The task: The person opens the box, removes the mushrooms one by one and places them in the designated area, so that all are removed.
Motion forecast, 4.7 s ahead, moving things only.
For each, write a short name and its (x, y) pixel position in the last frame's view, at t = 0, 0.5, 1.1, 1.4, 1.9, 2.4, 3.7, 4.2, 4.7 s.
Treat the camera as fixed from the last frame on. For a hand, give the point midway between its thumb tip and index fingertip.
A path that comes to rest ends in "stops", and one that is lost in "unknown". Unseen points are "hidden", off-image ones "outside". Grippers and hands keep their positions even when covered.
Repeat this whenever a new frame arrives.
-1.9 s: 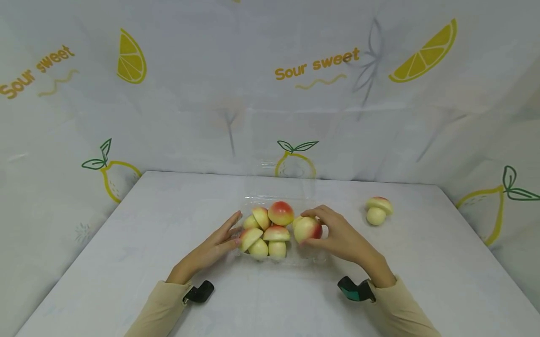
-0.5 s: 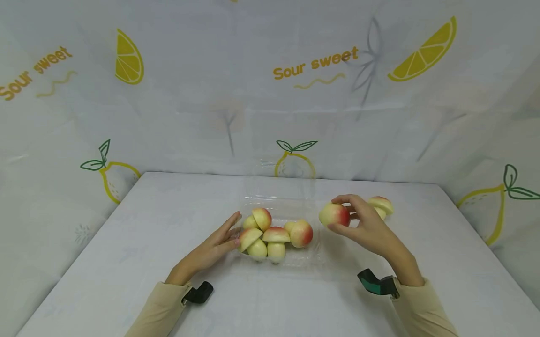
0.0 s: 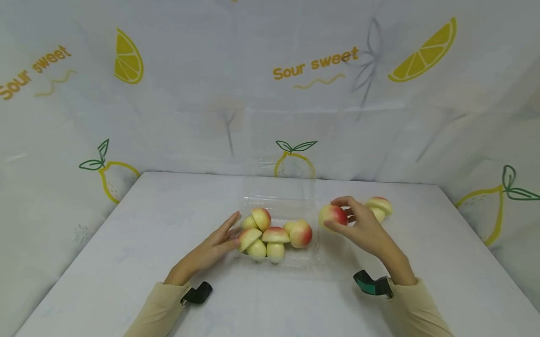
cream toy mushroom with red-tinted cap: (333, 217) (329, 222) (329, 225) (330, 225) (355, 211) (380, 205) (407, 209) (410, 213) (408, 216)
right hand: (336, 215) (331, 216) (327, 226) (330, 226) (358, 210) (382, 202) (405, 204) (416, 206) (416, 211)

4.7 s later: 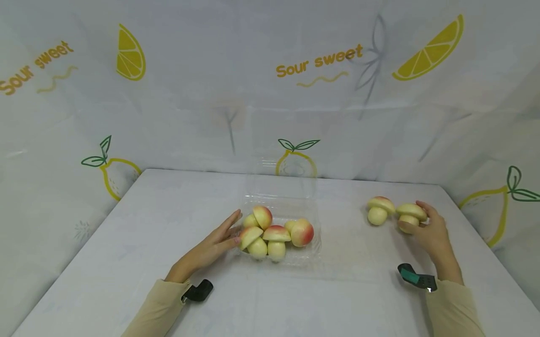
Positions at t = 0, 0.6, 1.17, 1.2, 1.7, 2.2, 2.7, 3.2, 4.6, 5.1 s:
cream toy mushroom with red-tinted cap: (410, 216) (404, 213) (398, 211) stops
right hand: (418, 211) (416, 212) (410, 212) (410, 212) (408, 211) (411, 211) (415, 207) (410, 202) (355, 206) (330, 219)

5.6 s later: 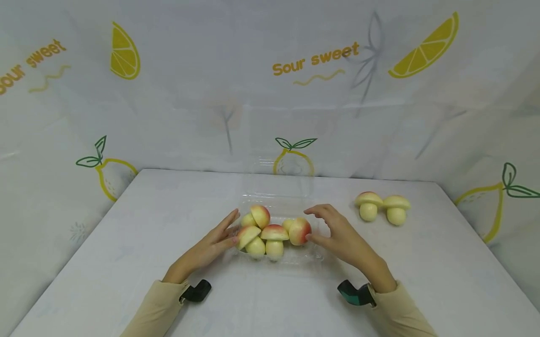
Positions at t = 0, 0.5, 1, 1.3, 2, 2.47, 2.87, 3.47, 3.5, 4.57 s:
cream toy mushroom with red-tinted cap: (298, 231) (297, 231) (296, 229) (296, 229) (298, 229) (303, 224) (311, 219) (323, 216) stops
right hand: (312, 226) (305, 232) (303, 232) (301, 229) (302, 230) (306, 224) (313, 219) (322, 214) stops

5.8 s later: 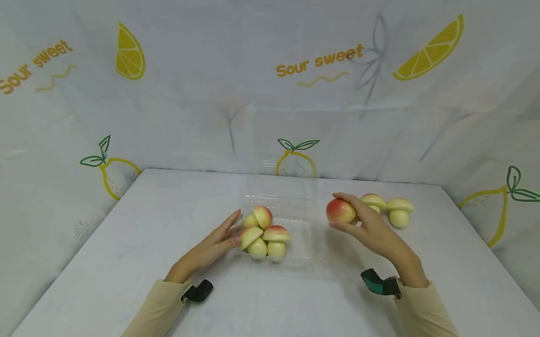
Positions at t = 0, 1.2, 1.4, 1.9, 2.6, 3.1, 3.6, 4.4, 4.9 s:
cream toy mushroom with red-tinted cap: (341, 212) (375, 203) (382, 202) (400, 200) (419, 198) (430, 201) (440, 206) (437, 213) (431, 218)
right hand: (339, 210) (376, 201) (383, 199) (405, 198) (424, 193) (435, 197) (449, 202) (452, 216) (448, 222)

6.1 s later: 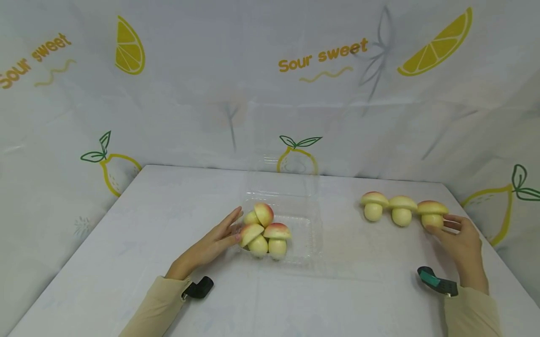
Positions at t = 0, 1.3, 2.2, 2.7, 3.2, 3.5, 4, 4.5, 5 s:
right hand: (445, 224) (451, 222) (446, 224) (446, 222) (450, 219) (444, 211) (420, 202) (401, 197) (379, 198)

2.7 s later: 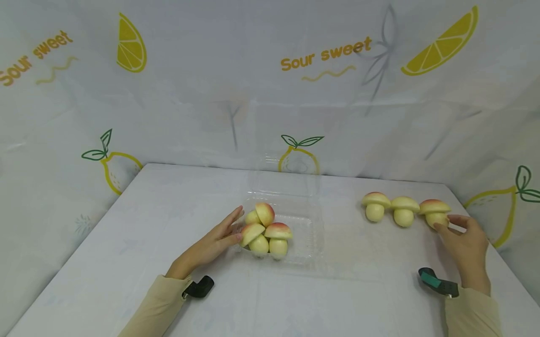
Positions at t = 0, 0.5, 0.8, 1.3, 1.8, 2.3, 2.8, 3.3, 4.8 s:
right hand: (448, 224) (453, 220) (447, 212) (422, 202) (403, 198) (381, 198) (360, 203) (336, 212) (293, 236)

